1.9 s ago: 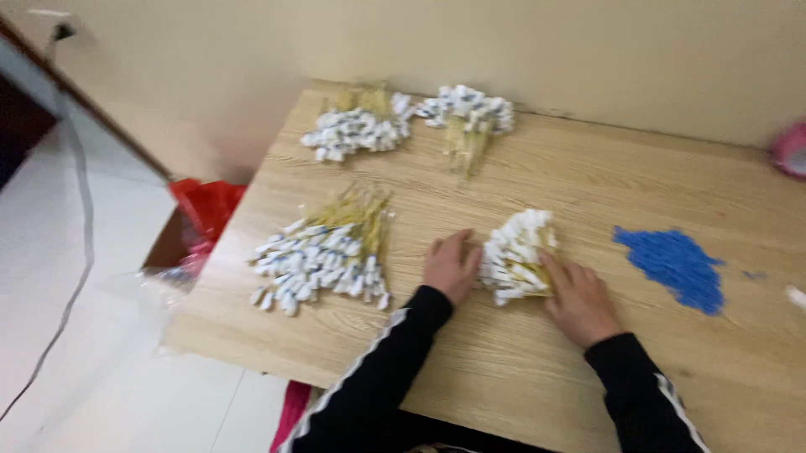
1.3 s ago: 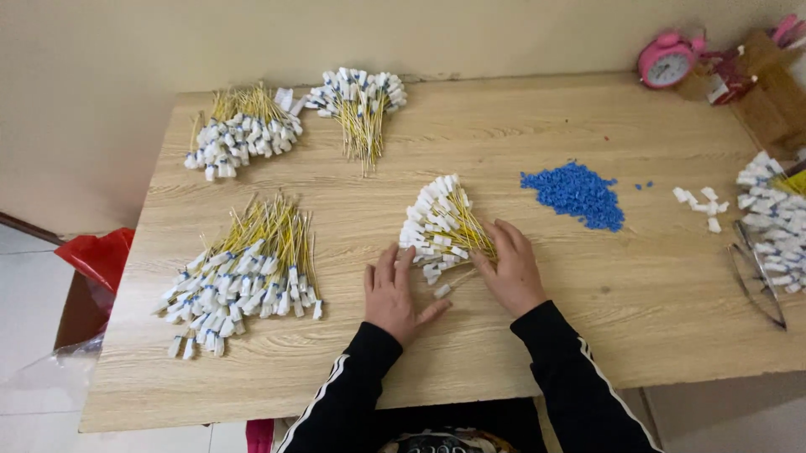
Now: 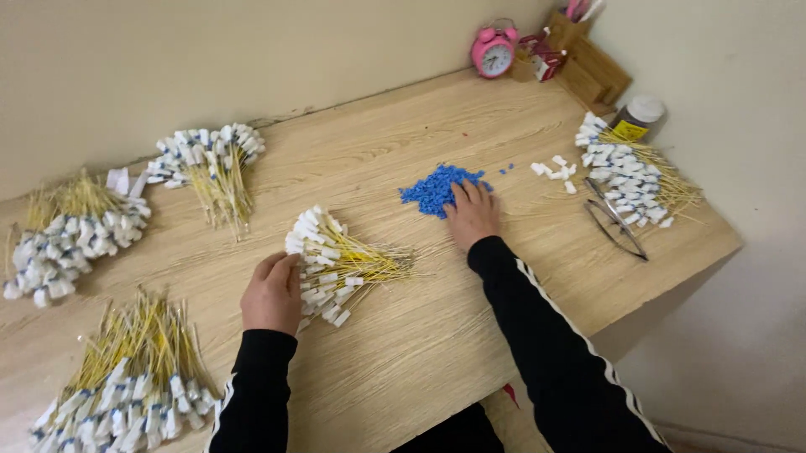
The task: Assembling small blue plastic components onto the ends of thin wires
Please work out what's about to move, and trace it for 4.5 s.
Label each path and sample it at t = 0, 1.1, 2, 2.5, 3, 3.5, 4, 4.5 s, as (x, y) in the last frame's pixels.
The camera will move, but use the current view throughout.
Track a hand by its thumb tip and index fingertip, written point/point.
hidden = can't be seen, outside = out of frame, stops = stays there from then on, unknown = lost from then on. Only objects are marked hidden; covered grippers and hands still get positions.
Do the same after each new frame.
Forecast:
thin wire with white connector: hidden hidden (340, 329) (346, 339) (348, 342) (351, 344) (347, 378) (346, 380)
pile of small blue plastic pieces: (443, 190) (447, 211) stops
left hand: (297, 268)/(297, 257) (296, 314)/(291, 310) (334, 344)/(333, 326) (344, 352)/(338, 333) (345, 354)/(342, 336) (351, 354)/(348, 342) (338, 352)/(335, 344) (360, 288)/(357, 284)
right hand: (445, 206)/(453, 185) (437, 273)/(431, 265) (366, 327)/(369, 310) (351, 336)/(347, 326) (351, 349)/(344, 336) (356, 360)/(350, 348) (442, 291)/(440, 278) (466, 272)/(460, 261)

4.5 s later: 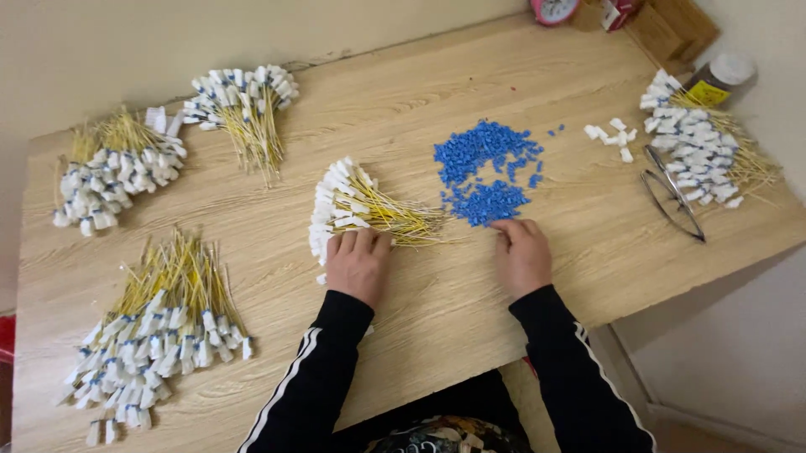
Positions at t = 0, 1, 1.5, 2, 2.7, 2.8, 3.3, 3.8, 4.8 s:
thin wire with white connector: hidden (359, 295) (371, 292) (377, 306) (379, 307) (376, 305) (363, 316) stops
thin wire with white connector: hidden hidden hidden hidden hidden hidden (367, 276) (364, 280) (369, 297)
small blue plastic piece: hidden hidden (389, 284) (383, 295) (383, 301) (382, 301) hidden hidden hidden
left hand: (388, 243)/(386, 239) (366, 304)/(365, 290) (376, 302)/(368, 282) (385, 310)/(380, 294) (381, 309)/(380, 302) (381, 309)/(378, 299) (371, 286)/(365, 273) (364, 287)/(359, 278) (357, 299)/(373, 286)
right hand: (499, 238)/(494, 225) (484, 244)/(489, 239) (395, 289)/(392, 278) (389, 297)/(381, 290) (391, 318)/(382, 296) (407, 308)/(399, 288) (486, 237)/(488, 228) (479, 237)/(485, 234) (391, 290)/(384, 279)

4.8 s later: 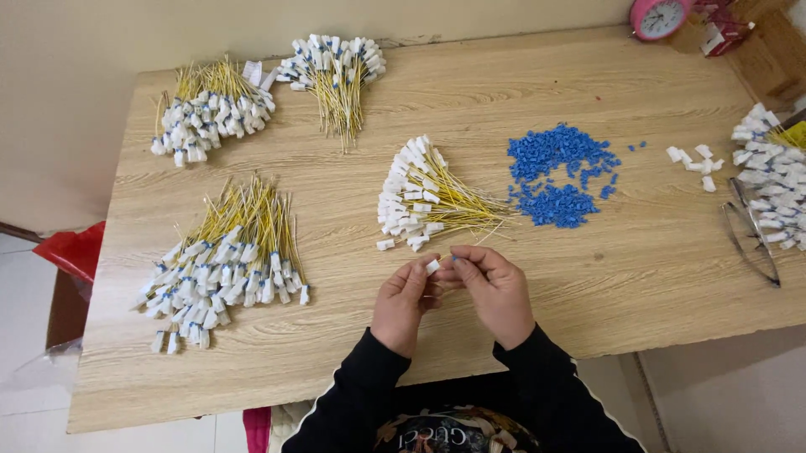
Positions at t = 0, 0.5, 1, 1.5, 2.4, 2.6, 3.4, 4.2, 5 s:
thin wire with white connector: hidden hidden hidden hidden (413, 249) (409, 253) (423, 264) (440, 270) (435, 269)
small blue plastic piece: (451, 259) (445, 260) (437, 267) (431, 267) hidden hidden hidden hidden hidden
left hand: (421, 266)/(436, 258) (428, 269)/(440, 257) (421, 268)/(435, 258) (423, 268)/(431, 264) (423, 259)/(420, 246) (410, 259)/(409, 246) (428, 269)/(428, 258) (445, 278)/(443, 263) (442, 274)/(439, 261)
right hand: (459, 261)/(452, 250) (452, 262)/(447, 252) (442, 280)/(436, 259) (463, 279)/(461, 251) (545, 240)/(541, 221) (552, 243)/(544, 230) (542, 235)/(543, 239) (455, 272)/(454, 258) (460, 267)/(459, 257)

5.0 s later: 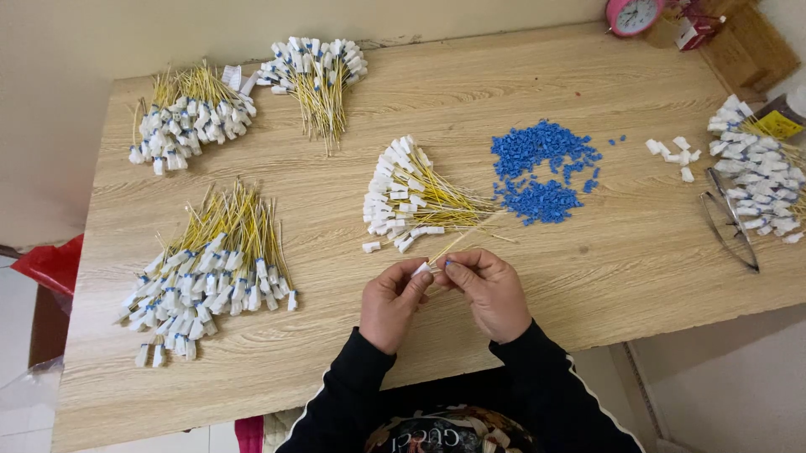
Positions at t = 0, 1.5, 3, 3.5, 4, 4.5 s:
small blue plastic piece: (450, 264) (430, 269) hidden hidden hidden hidden
left hand: (429, 274)/(426, 261) (434, 277)/(437, 266) (397, 275)/(392, 262) (395, 258)/(388, 248) (337, 262)/(331, 253) (412, 272)/(406, 255)
right hand: (446, 266)/(445, 257) (440, 285)/(433, 271) (449, 263)/(446, 249) (426, 247)/(421, 239) (430, 219)/(429, 210) (419, 257)/(416, 250)

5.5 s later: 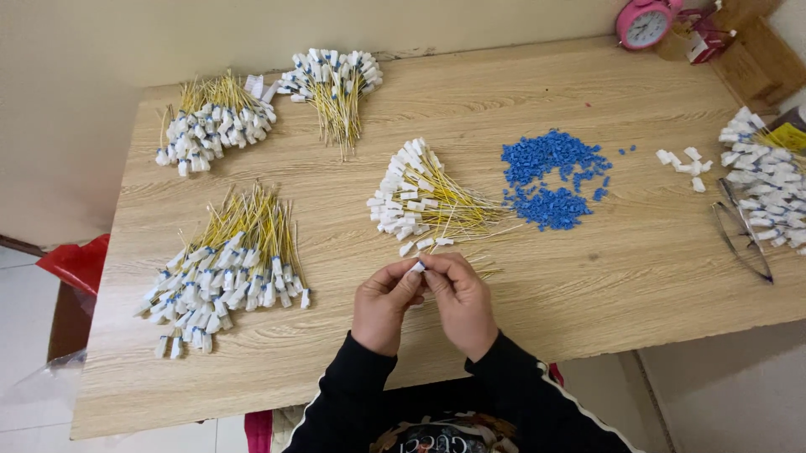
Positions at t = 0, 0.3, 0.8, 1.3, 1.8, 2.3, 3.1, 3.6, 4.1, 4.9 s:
thin wire with white connector: (418, 268) (421, 268) (420, 269) (406, 281) hidden hidden hidden hidden hidden hidden
thin wire with white connector: hidden hidden hidden hidden hidden hidden (417, 257) (435, 265) (434, 266) (421, 278)
small blue plastic piece: hidden hidden hidden hidden hidden hidden (442, 268) (441, 258) (438, 261) (427, 275)
left hand: (419, 274)/(419, 261) (428, 274)/(426, 259) (426, 272)/(425, 260) (414, 292)/(410, 268) (448, 247)/(446, 243) (439, 239)/(444, 229) (413, 265)/(414, 247) (439, 273)/(436, 257) (433, 272)/(434, 258) (419, 287)/(422, 277)
right hand: (431, 269)/(422, 257) (432, 263)/(429, 255) (432, 284)/(428, 260) (511, 263)/(511, 245) (547, 241)/(547, 232) (533, 228)/(545, 230) (443, 274)/(440, 263) (448, 260)/(446, 255) (449, 270)/(442, 259) (527, 230)/(535, 229)

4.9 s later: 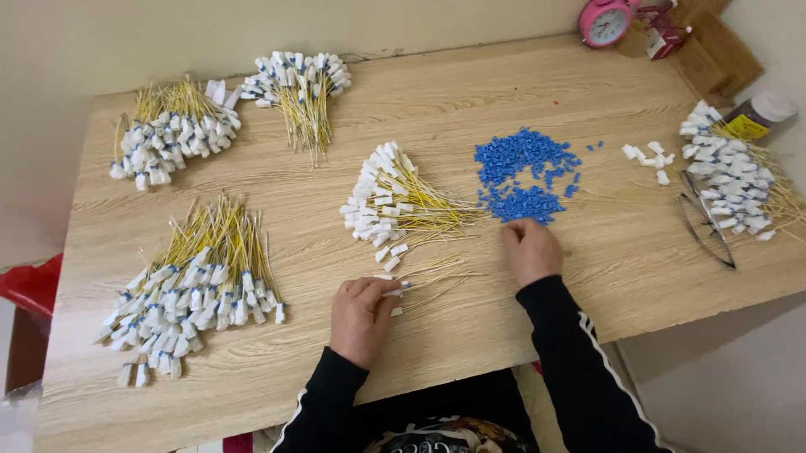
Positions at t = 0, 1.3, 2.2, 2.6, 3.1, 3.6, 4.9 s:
thin wire with white connector: hidden hidden (396, 263) (404, 267) (406, 273) (410, 271) (413, 272)
small blue plastic piece: hidden (442, 256) (426, 278) (422, 275) (418, 271) stops
left hand: (398, 296)/(400, 286) (398, 257)/(394, 246) (392, 270)/(393, 256) (394, 270)/(400, 257) (409, 285)/(405, 266) stops
right hand: (503, 232)/(511, 229) (443, 262)/(443, 253) (424, 282)/(427, 275) (425, 278)/(428, 273) (421, 265)/(423, 261) (416, 273)/(412, 263) (419, 284)/(418, 265)

